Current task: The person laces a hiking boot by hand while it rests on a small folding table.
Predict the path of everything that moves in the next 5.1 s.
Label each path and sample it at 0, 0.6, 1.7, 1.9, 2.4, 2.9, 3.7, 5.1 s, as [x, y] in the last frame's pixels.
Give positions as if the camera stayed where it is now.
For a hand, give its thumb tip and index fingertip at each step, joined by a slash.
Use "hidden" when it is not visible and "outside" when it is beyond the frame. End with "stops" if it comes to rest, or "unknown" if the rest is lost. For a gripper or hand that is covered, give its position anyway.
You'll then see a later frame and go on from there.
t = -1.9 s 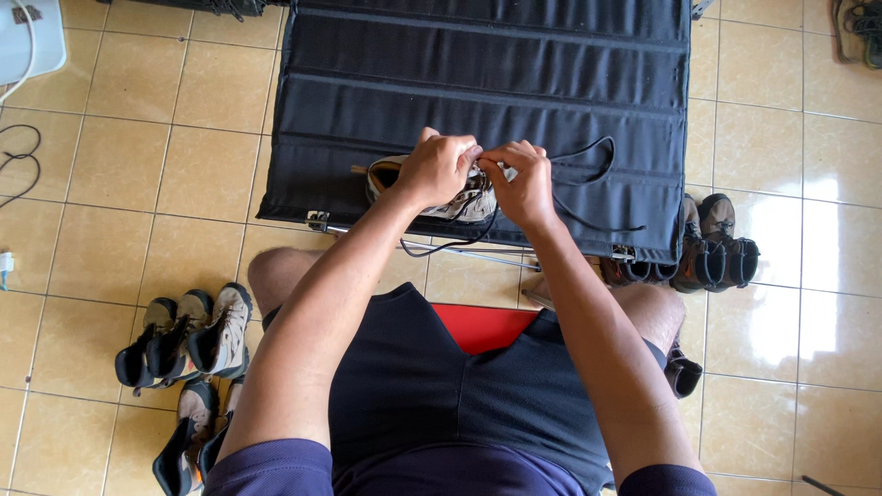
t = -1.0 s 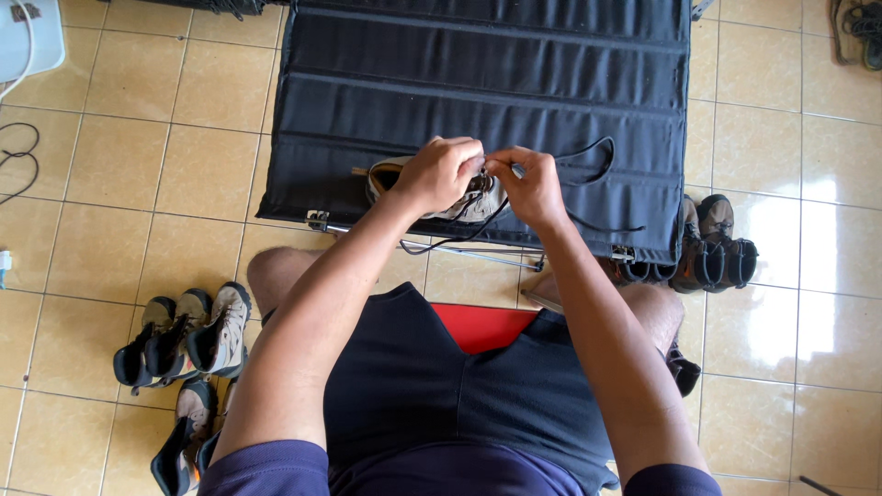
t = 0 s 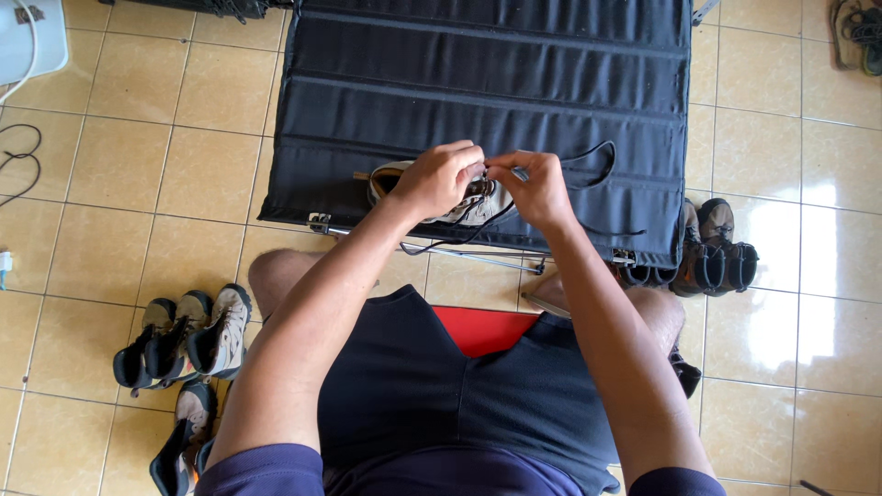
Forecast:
black shoelace: [489, 220] [481, 215] [476, 211] [477, 212] [464, 218] [464, 218] [464, 225] [470, 229]
left hand: [479, 163]/[479, 177] [487, 169]/[488, 145] [481, 148]/[467, 183] [468, 146]/[464, 157] [464, 171]/[468, 171] [477, 168]/[480, 170] [465, 167]/[471, 168] [470, 157]/[470, 164]
right hand: [487, 169]/[485, 168] [498, 154]/[493, 159] [489, 165]/[487, 169] [507, 168]/[501, 172] [497, 173]/[497, 175] [506, 173]/[506, 176] [487, 177]/[491, 178] [488, 175]/[488, 178]

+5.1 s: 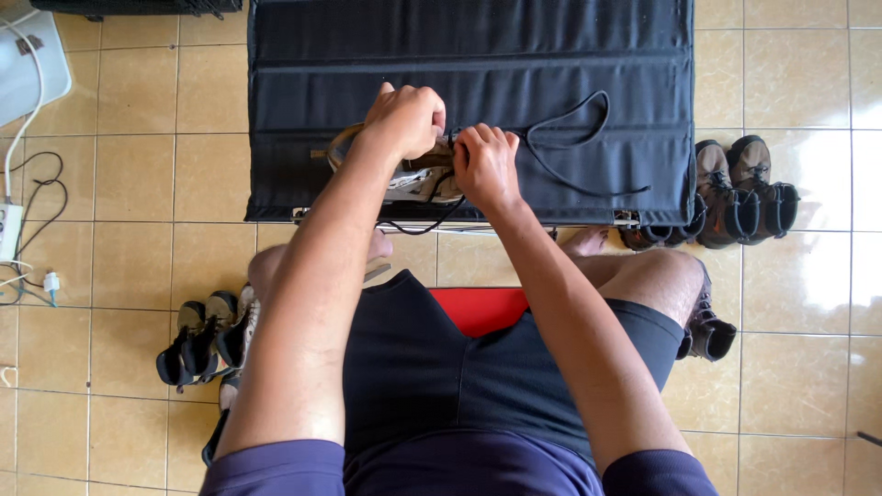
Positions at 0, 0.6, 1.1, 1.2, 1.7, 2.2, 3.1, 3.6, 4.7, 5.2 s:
left hand: [438, 130]/[439, 138] [431, 135]/[433, 144] [448, 152]/[449, 147] [448, 148]/[448, 142] [449, 132]/[445, 145] [445, 127]/[443, 144] [451, 135]/[443, 148] [431, 148]/[435, 144] [455, 135]/[452, 137] [456, 140]/[447, 143]
right hand: [461, 147]/[461, 151] [458, 151]/[453, 150] [457, 149]/[456, 147] [458, 149]/[455, 148] [454, 145]/[454, 143] [461, 137]/[450, 139] [447, 136]/[443, 134] [452, 154]/[451, 152] [458, 140]/[457, 138] [457, 141]/[457, 139]

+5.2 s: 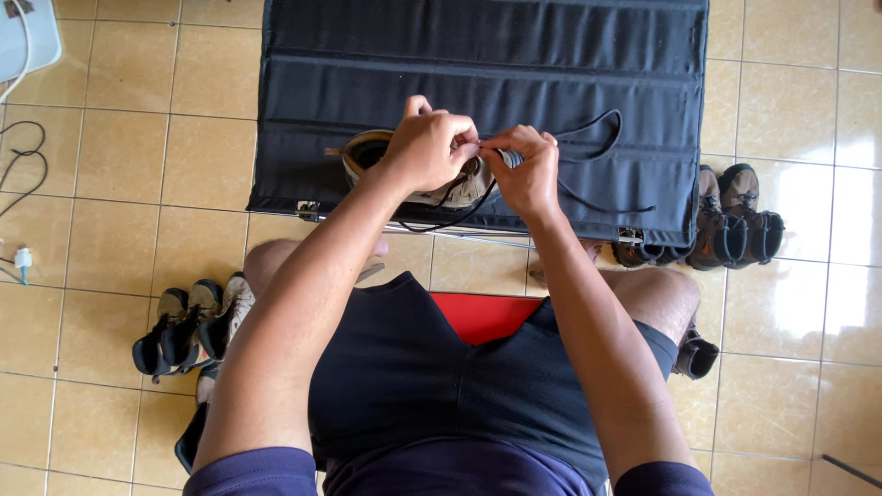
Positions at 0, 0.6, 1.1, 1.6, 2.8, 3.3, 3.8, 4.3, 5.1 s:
black shoelace: [475, 205] [476, 204] [466, 213] [459, 221] [461, 213] [470, 204] [477, 211] [476, 215] [478, 203]
left hand: [478, 149]/[470, 150] [475, 144]/[478, 145] [450, 168]/[452, 150] [454, 156]/[458, 152] [451, 168]/[440, 163] [444, 170]/[432, 147] [468, 161]/[469, 159] [459, 150]/[459, 159] [466, 160]/[461, 164]
right hand: [480, 149]/[481, 147] [477, 143]/[478, 140] [474, 158]/[473, 154] [473, 160]/[476, 157] [456, 144]/[463, 146] [474, 142]/[476, 139] [483, 160]/[481, 158] [477, 167]/[478, 165] [473, 144]/[472, 143]

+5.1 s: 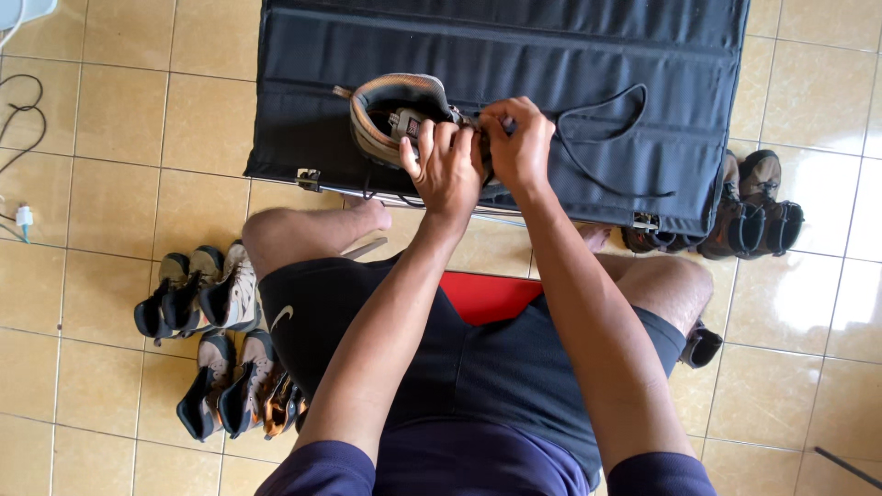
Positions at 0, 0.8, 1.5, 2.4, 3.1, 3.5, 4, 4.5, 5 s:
black shoelace: [485, 179] [483, 187] [479, 188] [479, 186] [477, 175] [464, 193] [478, 189] [485, 176] [482, 180]
left hand: [475, 132]/[469, 136] [475, 137]/[468, 134] [469, 140]/[464, 131] [468, 138]/[464, 133] [463, 135]/[463, 139] [429, 149]/[373, 106] [424, 117]/[410, 119] [462, 164]/[472, 157] [468, 167]/[472, 153]
right hand: [484, 115]/[482, 114] [484, 144]/[486, 139] [479, 142]/[481, 136] [476, 146]/[482, 139] [470, 140]/[471, 135] [467, 129]/[470, 128] [490, 141]/[487, 139] [489, 157]/[484, 151] [487, 160]/[487, 158]

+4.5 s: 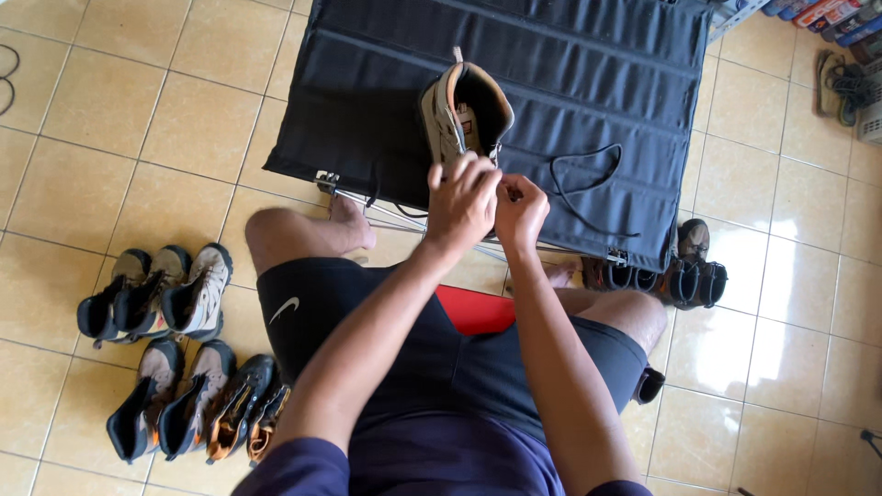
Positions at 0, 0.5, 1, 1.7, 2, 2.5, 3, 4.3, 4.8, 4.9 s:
black shoelace: [496, 200] [492, 203] [495, 196] [495, 198] [503, 208] [505, 207] [507, 214] [502, 219] [493, 218] [494, 217]
left hand: [488, 182]/[499, 177] [481, 190]/[486, 179] [499, 180]/[494, 175] [494, 182]/[488, 174] [478, 186]/[499, 163] [499, 169]/[502, 166] [504, 191]/[499, 192] [500, 182]/[495, 192] [492, 189]/[499, 190] [492, 192]/[493, 194]
right hand: [501, 184]/[498, 178] [499, 186]/[500, 184] [500, 185]/[499, 179] [503, 174]/[501, 176] [504, 175]/[503, 181] [513, 182]/[515, 177] [511, 193]/[519, 178] [500, 185]/[499, 188] [497, 185]/[492, 198] [499, 187]/[494, 197]

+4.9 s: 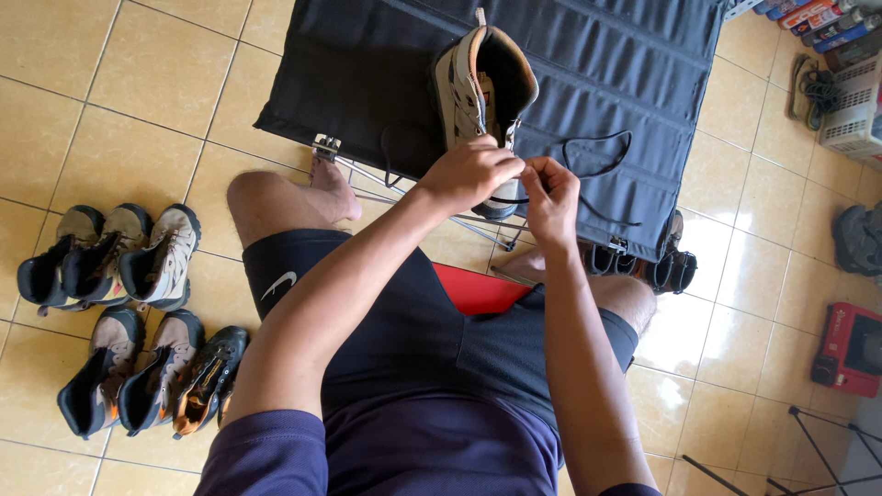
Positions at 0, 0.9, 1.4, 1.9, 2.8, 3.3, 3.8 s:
black shoelace: [514, 198] [515, 191] [516, 186] [512, 188] [513, 189] [511, 185] [525, 180]
left hand: [515, 171]/[516, 173] [515, 172]/[528, 168] [515, 164]/[515, 173] [507, 168]/[506, 177] [495, 129]/[503, 126] [514, 137]/[517, 142] [528, 124]/[517, 133]
right hand: [523, 167]/[517, 177] [524, 174]/[520, 178] [515, 169]/[519, 168] [517, 169]/[516, 170] [535, 172]/[530, 174] [540, 165]/[537, 171] [564, 154]/[558, 158]

